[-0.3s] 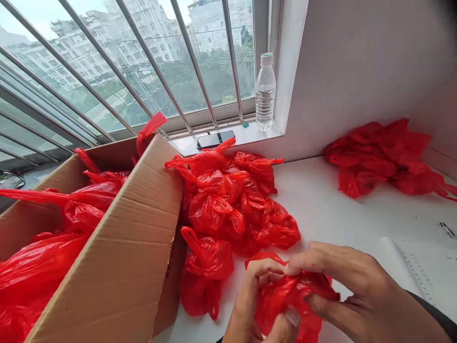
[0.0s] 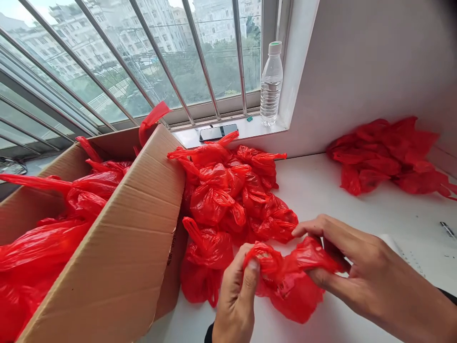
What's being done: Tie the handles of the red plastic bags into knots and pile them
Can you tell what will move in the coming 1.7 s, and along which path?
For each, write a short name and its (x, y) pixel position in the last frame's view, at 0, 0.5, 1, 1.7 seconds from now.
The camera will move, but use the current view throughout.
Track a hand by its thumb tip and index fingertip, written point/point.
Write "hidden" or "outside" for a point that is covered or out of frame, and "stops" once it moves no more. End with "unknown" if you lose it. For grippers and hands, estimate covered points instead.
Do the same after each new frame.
red plastic bag with snack packets: (289, 278) (277, 283) (283, 286) (285, 292)
left hand: (251, 264)/(254, 247) (305, 295)/(291, 270) (262, 246)/(276, 250) (268, 267)/(278, 255)
right hand: (306, 259)/(298, 244) (294, 301)/(272, 259) (296, 263)/(296, 270) (276, 263)/(263, 256)

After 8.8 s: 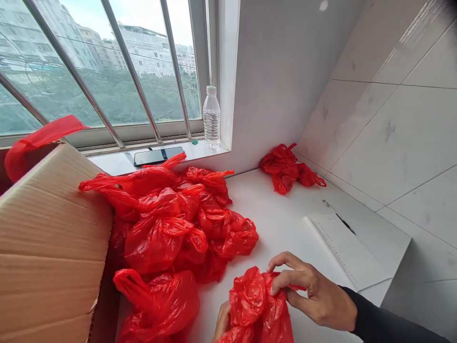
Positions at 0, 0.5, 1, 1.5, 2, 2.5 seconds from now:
red plastic bag with snack packets: (257, 310) (254, 294) (264, 311) (281, 320) outside (271, 322)
right hand: (289, 292)/(275, 299) (278, 286)/(264, 289) (284, 306)/(273, 293) (311, 297)/(308, 305) (291, 313)/(292, 322) (270, 304)/(270, 305)

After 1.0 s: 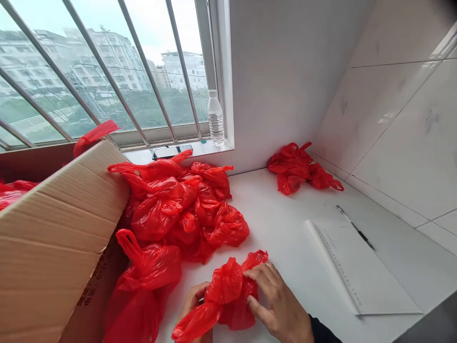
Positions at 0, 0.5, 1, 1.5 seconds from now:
red plastic bag with snack packets: (230, 294) (242, 306) (228, 327) (231, 305)
left hand: (214, 297)/(212, 287) (213, 300)/(215, 296) (199, 336)/(196, 331) (216, 309)/(224, 287)
right hand: (253, 298)/(243, 282) (279, 295)/(272, 301) (253, 303)/(252, 311) (234, 289)/(236, 291)

